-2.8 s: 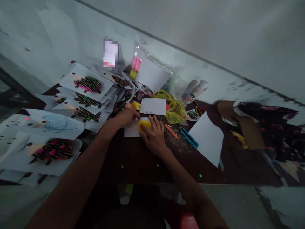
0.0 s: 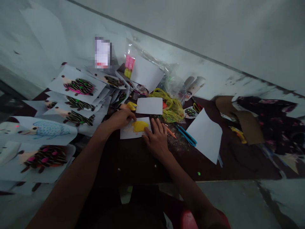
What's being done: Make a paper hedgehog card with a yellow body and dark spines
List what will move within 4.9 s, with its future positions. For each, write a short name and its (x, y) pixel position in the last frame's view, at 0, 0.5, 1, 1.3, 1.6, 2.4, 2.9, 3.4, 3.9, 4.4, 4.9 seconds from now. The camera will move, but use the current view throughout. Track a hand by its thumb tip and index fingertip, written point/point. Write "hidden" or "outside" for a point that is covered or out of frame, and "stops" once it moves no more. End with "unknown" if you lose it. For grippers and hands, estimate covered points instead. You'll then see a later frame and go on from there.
right hand: (143, 134)/(144, 128) (145, 133)/(145, 129) (147, 131)/(146, 127) (142, 128)/(139, 123) (139, 127)/(135, 122) (141, 128)/(136, 122) (135, 130)/(134, 123) (133, 133)/(132, 125) (130, 138)/(129, 131) (135, 135)/(133, 128) (149, 131)/(146, 125)

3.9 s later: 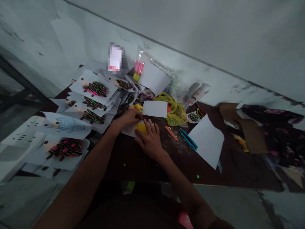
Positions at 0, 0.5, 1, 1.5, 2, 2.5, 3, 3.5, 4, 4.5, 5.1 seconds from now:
white card with yellow hedgehog body: (136, 130) (136, 129) (138, 129) (139, 129) (142, 126) stops
left hand: (138, 119)/(141, 120) (138, 120)/(141, 120) (135, 117)/(140, 118) (137, 119)/(137, 120) (139, 116)/(140, 118) (134, 106)/(138, 104) (133, 106)/(138, 101) (136, 108)/(141, 109) (137, 108)/(138, 110) (136, 109)/(142, 107) (137, 110)/(140, 111)
right hand: (135, 138)/(135, 131) (140, 135)/(139, 128) (153, 132)/(151, 127) (152, 131)/(151, 125) (150, 133)/(149, 129) (147, 122)/(144, 117) (150, 116)/(148, 114) (151, 116)/(149, 118) (150, 117)/(148, 119) (153, 113)/(149, 112) (150, 91)/(148, 90)

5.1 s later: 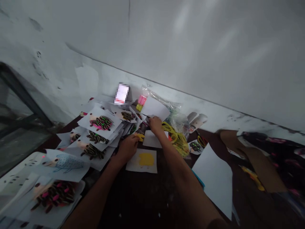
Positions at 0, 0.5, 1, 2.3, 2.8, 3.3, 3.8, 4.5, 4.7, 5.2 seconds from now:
small blank white card: (154, 139) (154, 139) (156, 140) (167, 154) stops
large white paper sheet: (155, 109) (155, 109) (155, 109) (155, 109) (155, 109) (150, 102) (148, 113) stops
lump of yellow clay: (140, 136) (140, 135) (141, 132) (151, 140) stops
right hand: (150, 121)/(148, 120) (151, 123)/(150, 126) (148, 136)/(146, 131) (154, 134)/(154, 132) (158, 126)/(158, 125) (152, 120)/(151, 113) (152, 130)/(150, 129) (151, 130)/(149, 130) (152, 132)/(149, 130) (136, 133)/(134, 136)

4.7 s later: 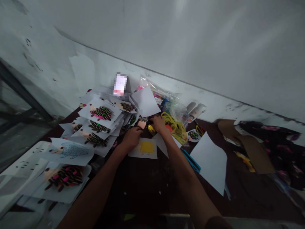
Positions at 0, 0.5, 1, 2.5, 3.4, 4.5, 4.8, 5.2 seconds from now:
small packet of dark clay: hidden hidden hidden hidden (152, 121) (146, 134) (147, 133) (144, 136)
left hand: (139, 133)/(144, 133) (134, 127)/(136, 130) (126, 121)/(130, 121) (139, 131)/(144, 132) (140, 129)/(144, 128) (148, 138)/(149, 135) stops
right hand: (152, 122)/(149, 120) (137, 123)/(135, 126) (128, 131)/(127, 133) (153, 121)/(153, 115) (153, 123)/(153, 118) (150, 133)/(149, 132) (152, 133)/(150, 135) (149, 136)/(149, 137)

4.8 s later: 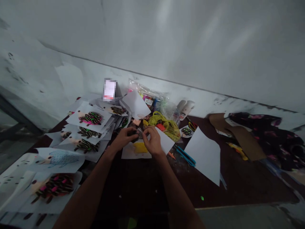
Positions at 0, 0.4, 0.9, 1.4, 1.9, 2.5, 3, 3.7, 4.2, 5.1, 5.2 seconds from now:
small packet of dark clay: (138, 133) (136, 136) (137, 135) (135, 133) (134, 134) (136, 134) (135, 134) (128, 138) (129, 142) (127, 142) (127, 143)
small piece of dark clay: hidden hidden hidden hidden hidden hidden hidden (143, 131) (138, 134) stops
left hand: (141, 135)/(139, 134) (140, 136)/(139, 135) (138, 135)/(137, 134) (138, 135)/(137, 131) (139, 134)/(136, 133) (137, 135)/(137, 129) (138, 135)/(136, 133) (135, 130)/(135, 134) (139, 133)/(135, 138) stops
right hand: (144, 132)/(142, 134) (141, 135)/(141, 137) (143, 136)/(137, 136) (137, 136)/(137, 135) (138, 135)/(136, 136) (139, 135)/(138, 135) (139, 135)/(137, 136) (142, 131)/(141, 133) (137, 134)/(137, 134) (139, 136)/(139, 136) (139, 136)/(139, 137)

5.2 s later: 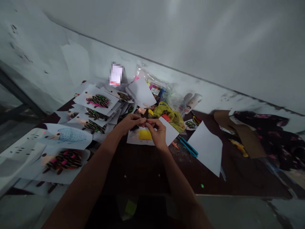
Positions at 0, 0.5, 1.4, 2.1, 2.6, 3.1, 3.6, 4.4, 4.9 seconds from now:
small piece of dark clay: (145, 122) (143, 127) (142, 131) (142, 131) (143, 131) (142, 129) stops
left hand: (148, 120)/(144, 125) (140, 123)/(138, 128) (132, 127)/(135, 128) (132, 126)/(135, 127) (132, 126)/(136, 128) (132, 127)/(136, 128) (132, 127)/(135, 128) (132, 127)/(135, 128) (143, 123)/(145, 122)
right hand: (146, 122)/(146, 123) (147, 126)/(144, 127) (139, 134)/(137, 134) (140, 135)/(137, 133) (140, 133)/(139, 134) (139, 133)/(138, 135) (142, 137)/(137, 136) (143, 136)/(137, 134) (144, 130)/(142, 131)

